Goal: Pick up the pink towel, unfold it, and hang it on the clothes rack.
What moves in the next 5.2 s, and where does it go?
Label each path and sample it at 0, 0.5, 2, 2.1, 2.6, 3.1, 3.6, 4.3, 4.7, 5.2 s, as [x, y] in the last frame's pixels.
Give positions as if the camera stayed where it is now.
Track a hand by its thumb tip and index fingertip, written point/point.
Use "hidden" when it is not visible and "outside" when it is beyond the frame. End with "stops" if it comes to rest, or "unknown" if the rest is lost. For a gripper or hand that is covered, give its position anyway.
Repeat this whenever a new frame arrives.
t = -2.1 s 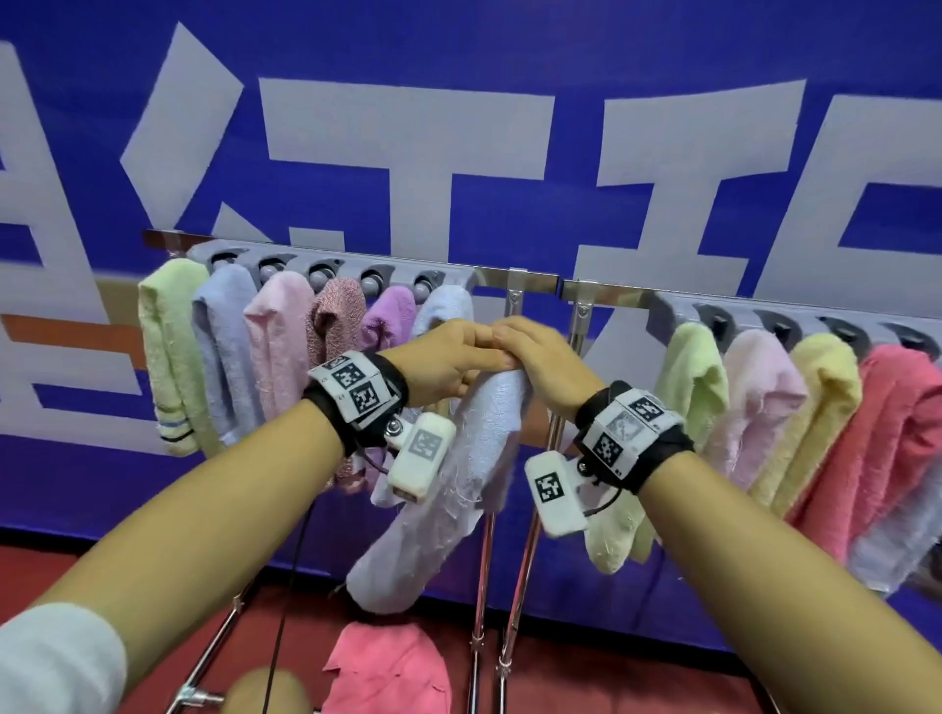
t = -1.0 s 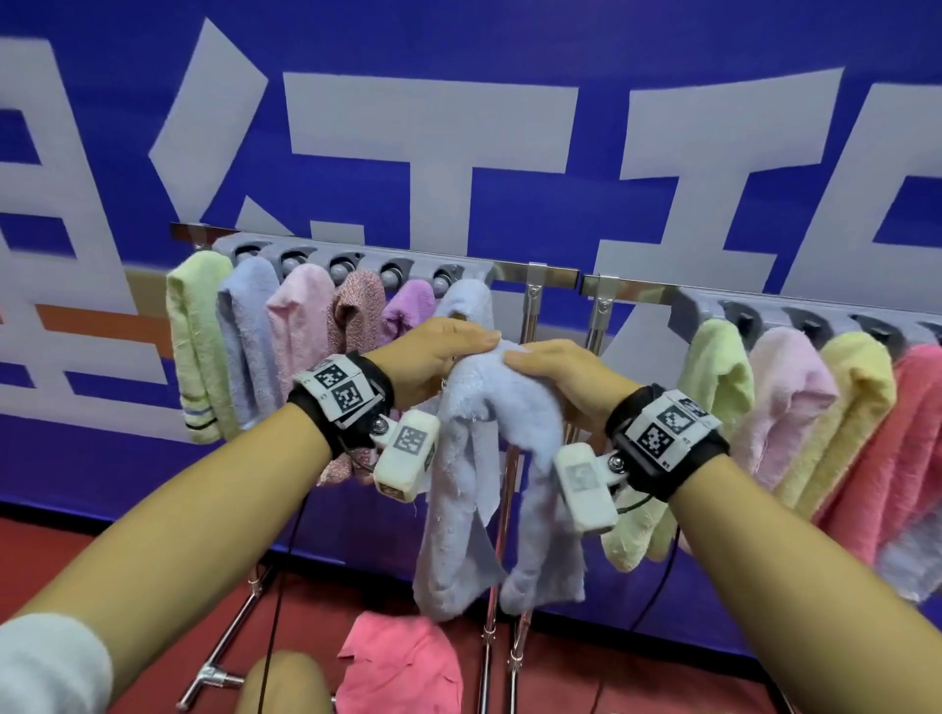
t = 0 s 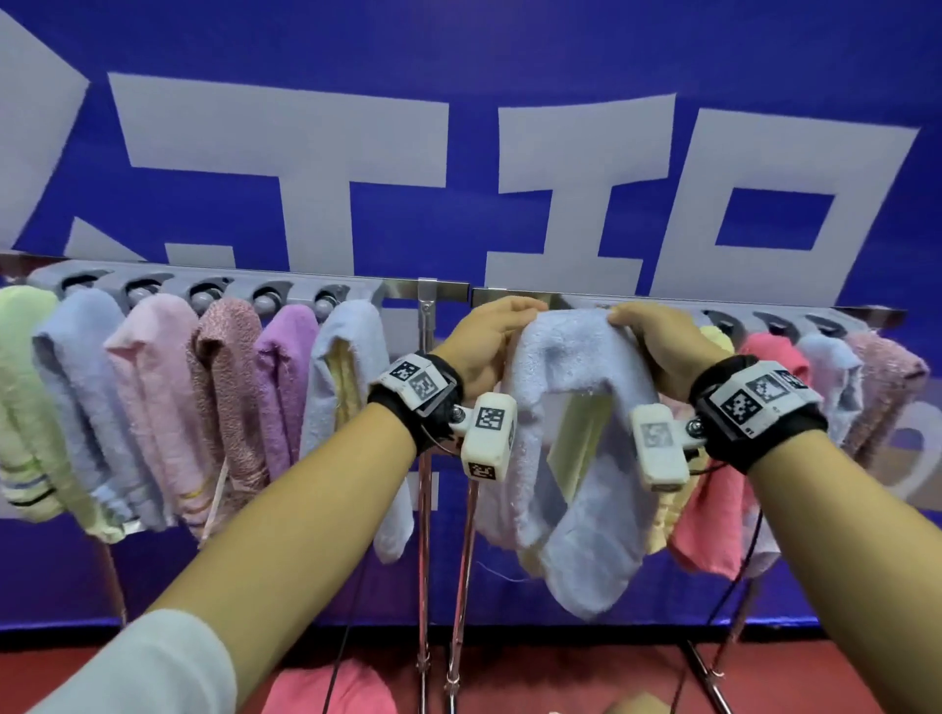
light blue towel: [581, 380] [588, 354] [613, 450] [610, 442] [538, 492] stops
bright pink towel: [331, 692] [331, 692] [331, 692] [331, 692] [331, 692] [331, 692] [331, 692] [331, 692] [331, 692] [284, 669]
left hand: [535, 319]/[548, 314] [555, 303]/[564, 297] [603, 343]/[582, 329] [590, 329]/[570, 318] [438, 504]/[424, 473] [325, 631]/[322, 607] [307, 665]/[305, 658] outside outside outside
right hand: [605, 318]/[598, 326] [626, 299]/[634, 307] [591, 356]/[603, 319] [580, 343]/[588, 304] [441, 508]/[442, 461] [377, 644]/[380, 612] outside outside outside outside

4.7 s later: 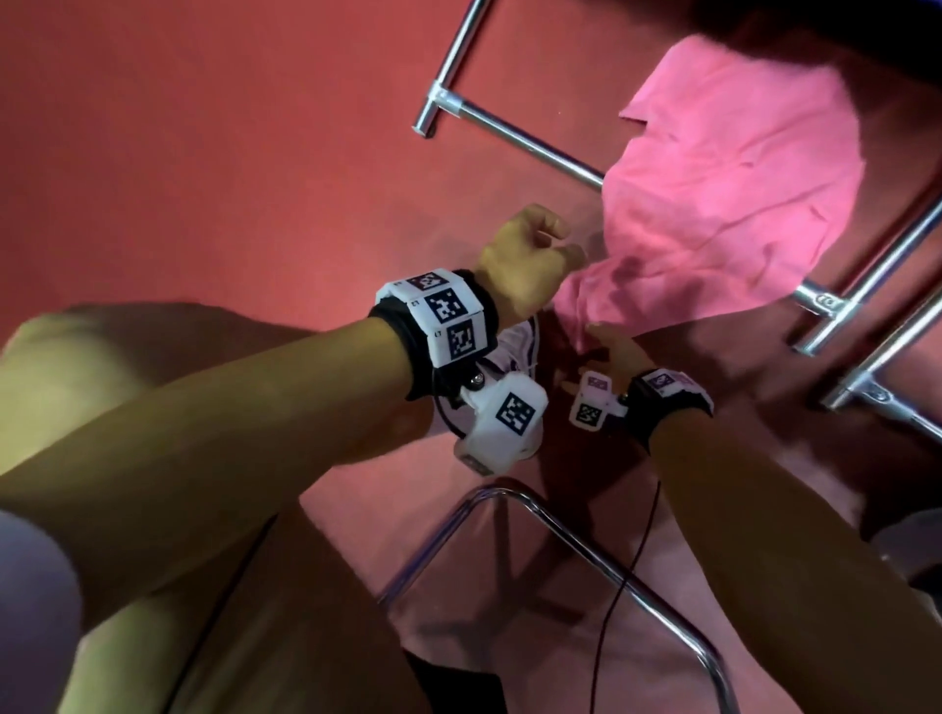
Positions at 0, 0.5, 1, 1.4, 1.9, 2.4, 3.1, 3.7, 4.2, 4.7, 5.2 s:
bright pink towel: [729, 191] [723, 197] [766, 156] [874, 355] [801, 376] [812, 326] [862, 309] [841, 312] [808, 380] [818, 390] [857, 385]
left hand: [578, 254]/[567, 238] [578, 220]/[589, 189] [897, 500]/outside unknown
right hand: [580, 332]/[576, 335] [575, 320]/[597, 321] outside unknown

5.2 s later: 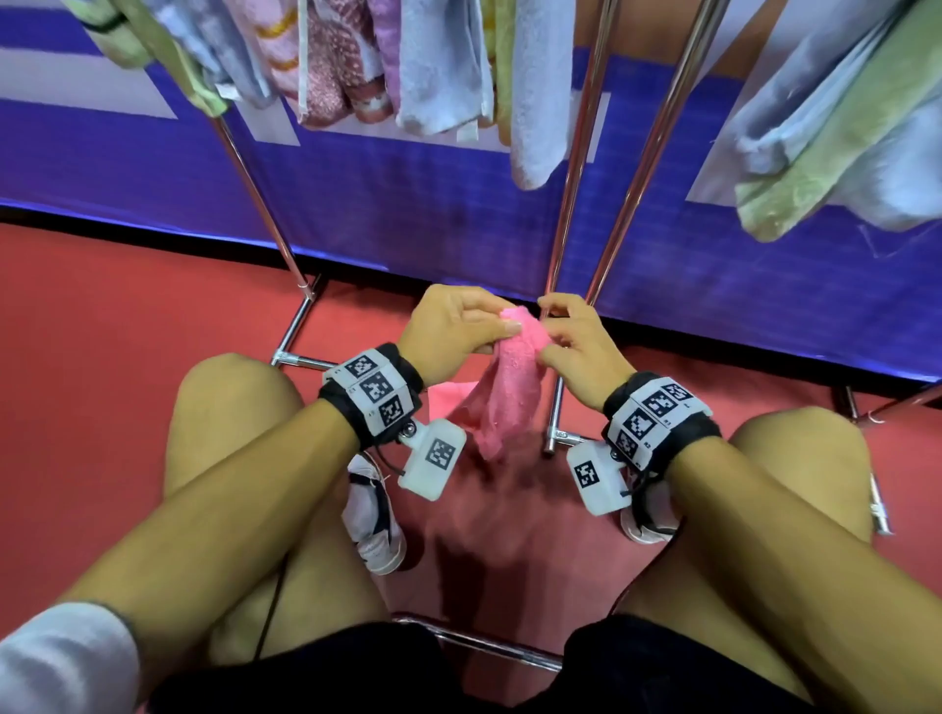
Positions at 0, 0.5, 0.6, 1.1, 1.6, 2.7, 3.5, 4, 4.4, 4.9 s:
bright pink towel: [509, 386] [480, 218] [484, 184] outside outside outside outside outside outside outside
left hand: [511, 330]/[516, 318] outside outside unknown
right hand: [536, 358]/[536, 367] [595, 87]/[640, 144] outside unknown

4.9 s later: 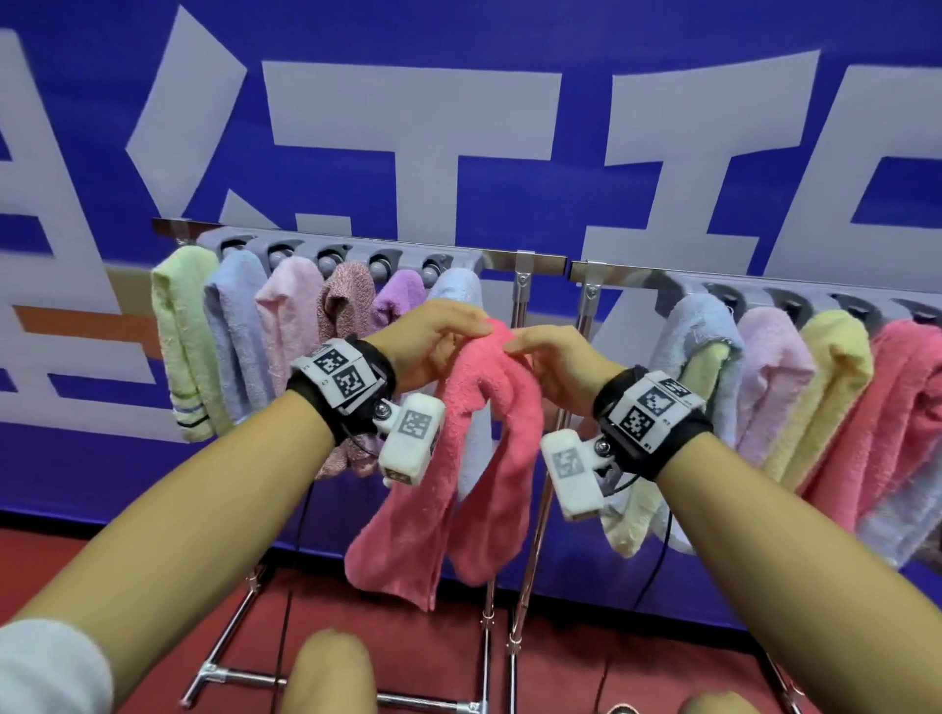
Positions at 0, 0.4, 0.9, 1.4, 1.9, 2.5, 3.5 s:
bright pink towel: [478, 427] [439, 419] [388, 378] [400, 331] [412, 354] [405, 376] [408, 379]
left hand: [495, 336]/[497, 342] [429, 328]/[426, 330] [370, 334]/[366, 268] [348, 263]/[358, 230] [374, 279]/[390, 254] [373, 305]/[387, 258] [413, 370]/[428, 325]
right hand: [502, 350]/[487, 366] [434, 317]/[425, 328] [383, 254]/[370, 267] [405, 226]/[399, 238] [421, 254]/[437, 274] [398, 328]/[418, 293] [434, 339]/[434, 324]

